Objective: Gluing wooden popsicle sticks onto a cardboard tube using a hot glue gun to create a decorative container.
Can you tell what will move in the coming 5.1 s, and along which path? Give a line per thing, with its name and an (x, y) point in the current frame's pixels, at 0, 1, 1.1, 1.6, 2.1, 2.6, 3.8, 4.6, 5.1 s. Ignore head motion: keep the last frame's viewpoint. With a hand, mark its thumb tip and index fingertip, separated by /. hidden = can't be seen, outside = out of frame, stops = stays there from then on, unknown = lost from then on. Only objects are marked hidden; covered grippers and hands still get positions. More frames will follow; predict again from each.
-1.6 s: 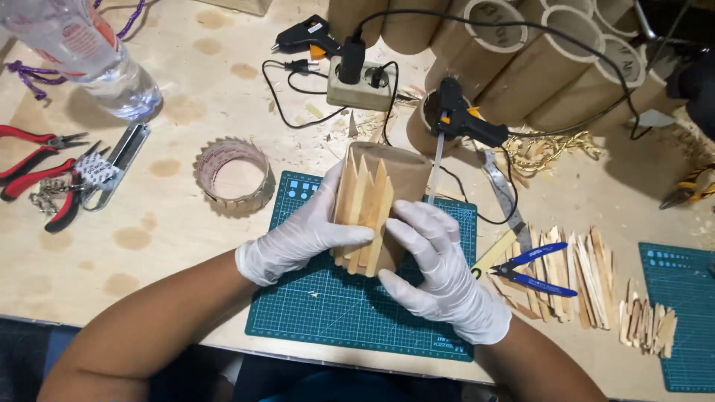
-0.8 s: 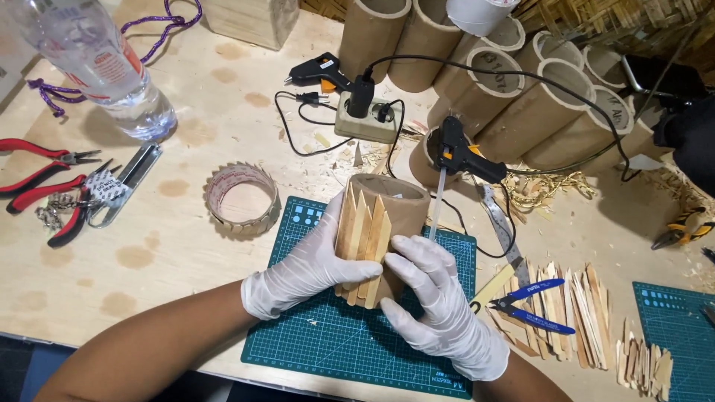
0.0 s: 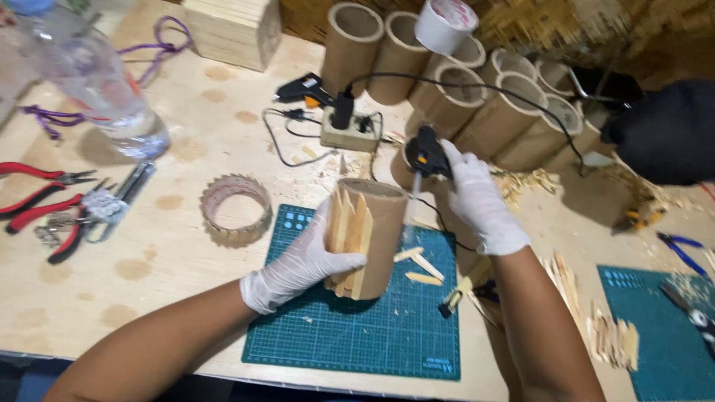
black hot glue gun with long glue stick: (429, 155) (433, 274) (428, 275) (427, 279) (426, 276) (431, 277) stops
left hand: (374, 263)/(347, 188) (362, 253)/(349, 196) (362, 255)/(346, 194) (365, 263)/(346, 195) stops
right hand: (444, 183)/(445, 143) (428, 302)/(426, 288) (423, 299)/(423, 294) (422, 302)/(426, 296) (421, 300)/(423, 291) (425, 301)/(425, 287) (439, 296)/(439, 283) (447, 286)/(443, 282) (440, 296)/(441, 283)

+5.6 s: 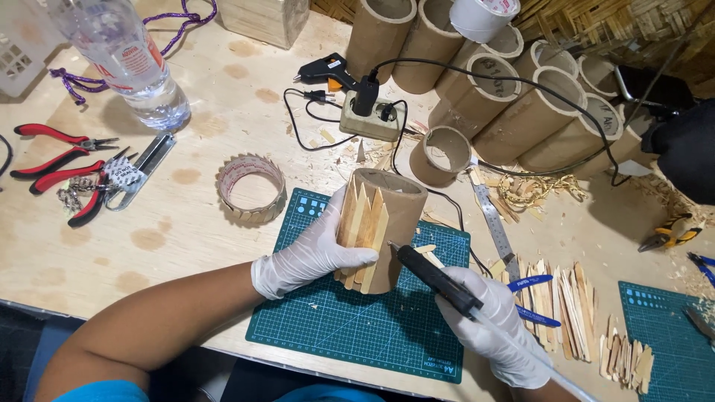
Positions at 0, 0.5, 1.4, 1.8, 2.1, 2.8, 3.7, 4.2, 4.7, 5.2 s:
black hot glue gun with long glue stick: (440, 281) (468, 170) (464, 153) stops
pointed wooden popsicle stick: hidden hidden hidden hidden hidden (576, 270) (398, 231) (394, 231) stops
right hand: (441, 296)/(437, 277) (471, 195)/(480, 159) (662, 263)/(662, 265) (567, 299)/(565, 281) (569, 291)/(567, 284) (570, 266)/(575, 249) (395, 217)/(408, 180) (384, 219)/(395, 176) stops

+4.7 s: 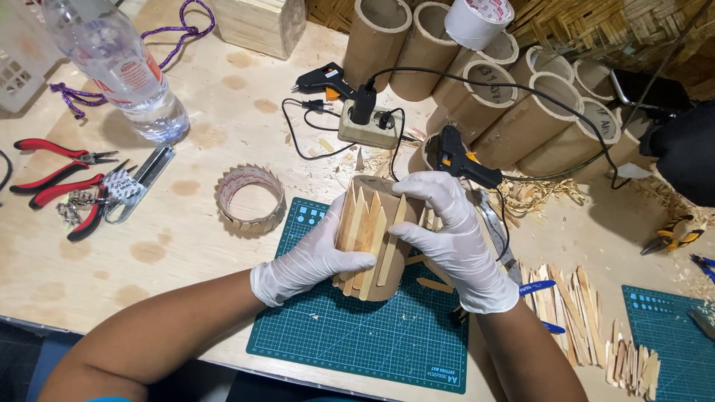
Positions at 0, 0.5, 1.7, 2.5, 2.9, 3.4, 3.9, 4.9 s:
left hand: (381, 263)/(363, 188) (379, 259)/(362, 183) (381, 260)/(363, 187) (384, 258)/(363, 185) (386, 262)/(363, 186) (385, 265)/(362, 189) (391, 271)/(356, 178) (385, 269)/(351, 174)
right hand: (385, 229)/(394, 186) (383, 228)/(393, 185) (383, 241)/(391, 179) (380, 242)/(388, 181) (382, 244)/(388, 184) (392, 229)/(392, 180) (381, 232)/(389, 182) (467, 183)/(470, 146)

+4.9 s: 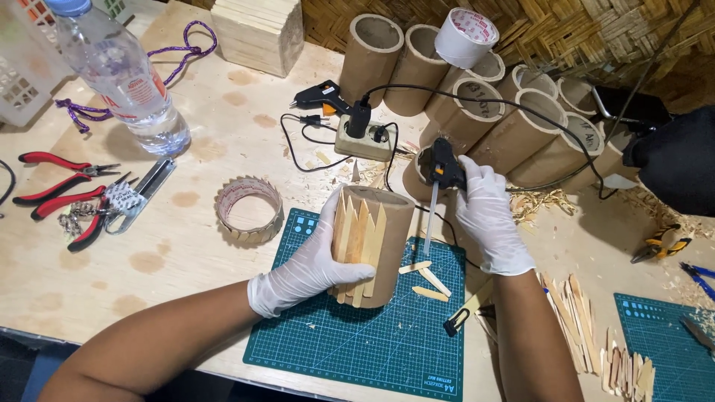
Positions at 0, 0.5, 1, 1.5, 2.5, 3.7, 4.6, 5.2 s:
black hot glue gun with long glue stick: (446, 166) (486, 243) (432, 302) stops
left hand: (381, 277)/(347, 185) (379, 278)/(344, 185) (369, 268)/(336, 185) stops
right hand: (460, 193)/(462, 158) (464, 267)/(467, 239) (425, 322)/(429, 301) (427, 317)/(433, 311) stops

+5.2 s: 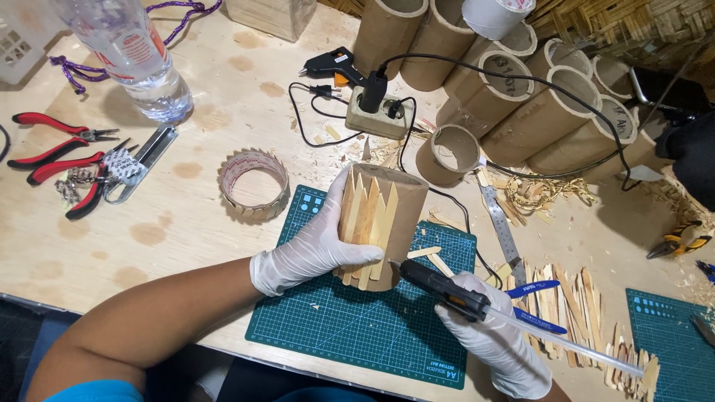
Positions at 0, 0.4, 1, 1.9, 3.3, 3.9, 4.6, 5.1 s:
black hot glue gun with long glue stick: (447, 289) (449, 302) (461, 145) (468, 150) stops
pointed wooden popsicle stick: hidden hidden hidden hidden (404, 251) (394, 245) (391, 240) (389, 240)
right hand: (435, 304)/(446, 301) (455, 315)/(453, 286) (470, 169)/(474, 136) (565, 289)/(560, 268) (409, 239)/(423, 206) (398, 226)/(411, 189) (379, 280)/(396, 211) (373, 278)/(393, 213)

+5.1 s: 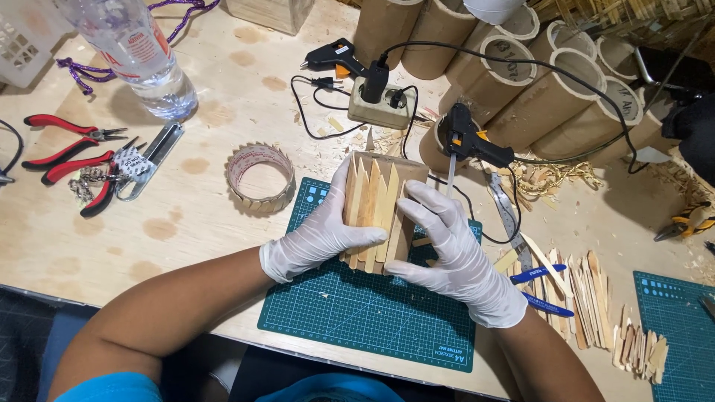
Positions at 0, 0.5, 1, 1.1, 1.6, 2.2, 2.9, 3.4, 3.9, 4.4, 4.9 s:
left hand: (393, 240)/(356, 152) (395, 239)/(359, 150) (397, 241)/(359, 151) (397, 241)/(359, 150) (396, 241)/(359, 152) (394, 245)/(359, 153) (394, 240)/(359, 150) (387, 240)/(359, 150) (389, 244)/(364, 150) (392, 235)/(356, 151) (379, 229)/(355, 147)
right hand: (380, 267)/(398, 202) (380, 267)/(397, 203) (381, 266)/(397, 202) (381, 267)/(397, 202) (379, 266)/(397, 216) (392, 254)/(396, 231) (414, 252)/(396, 235) (421, 267)/(394, 242) (427, 291)/(392, 244) (454, 209)/(460, 194) (513, 203)/(532, 230)

